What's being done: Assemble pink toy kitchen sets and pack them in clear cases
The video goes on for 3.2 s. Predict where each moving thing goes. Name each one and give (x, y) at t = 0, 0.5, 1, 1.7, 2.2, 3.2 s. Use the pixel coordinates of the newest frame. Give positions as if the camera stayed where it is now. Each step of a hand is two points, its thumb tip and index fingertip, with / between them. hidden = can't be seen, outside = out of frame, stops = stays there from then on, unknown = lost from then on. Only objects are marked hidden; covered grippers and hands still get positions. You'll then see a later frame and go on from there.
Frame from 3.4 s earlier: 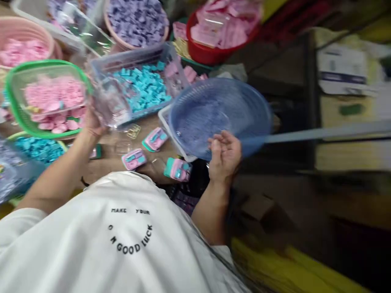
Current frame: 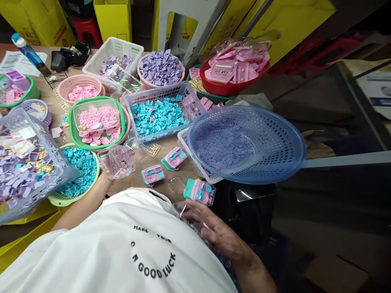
pink and teal toy kitchen set: (200, 192) (200, 192) (200, 192) (200, 192) (196, 187) (186, 175)
stack of clear plastic covers: (118, 161) (127, 163) (136, 166) (142, 165) (137, 159) (137, 159)
clear plastic cover: (183, 213) (175, 186) (175, 184) (175, 184) (178, 179) hidden
right hand: (202, 227)/(186, 201) (172, 191)/(176, 177) (174, 189)/(184, 177) (173, 188)/(177, 179) (175, 185)/(176, 167) (179, 166)/(181, 162)

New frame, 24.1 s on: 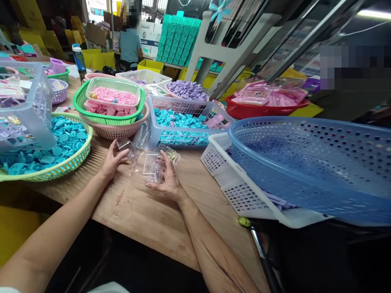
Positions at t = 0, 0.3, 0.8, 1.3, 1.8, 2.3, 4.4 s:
stack of clear plastic covers: (150, 168) (150, 166) (158, 167) (150, 165) (144, 170) (143, 171) (257, 49)
clear plastic cover: (126, 150) (122, 158) (128, 157) (121, 153) (118, 152) stops
left hand: (128, 150)/(119, 138) (128, 151)/(115, 137) (126, 147)/(124, 143) (138, 158)/(133, 146) (144, 171)/(145, 166) (147, 173)/(145, 172) unknown
right hand: (144, 185)/(160, 150) (142, 185)/(162, 149) (145, 184)/(164, 151) (142, 178)/(158, 149) (137, 184)/(151, 153) (136, 185)/(148, 155) (241, 66)/(266, 43)

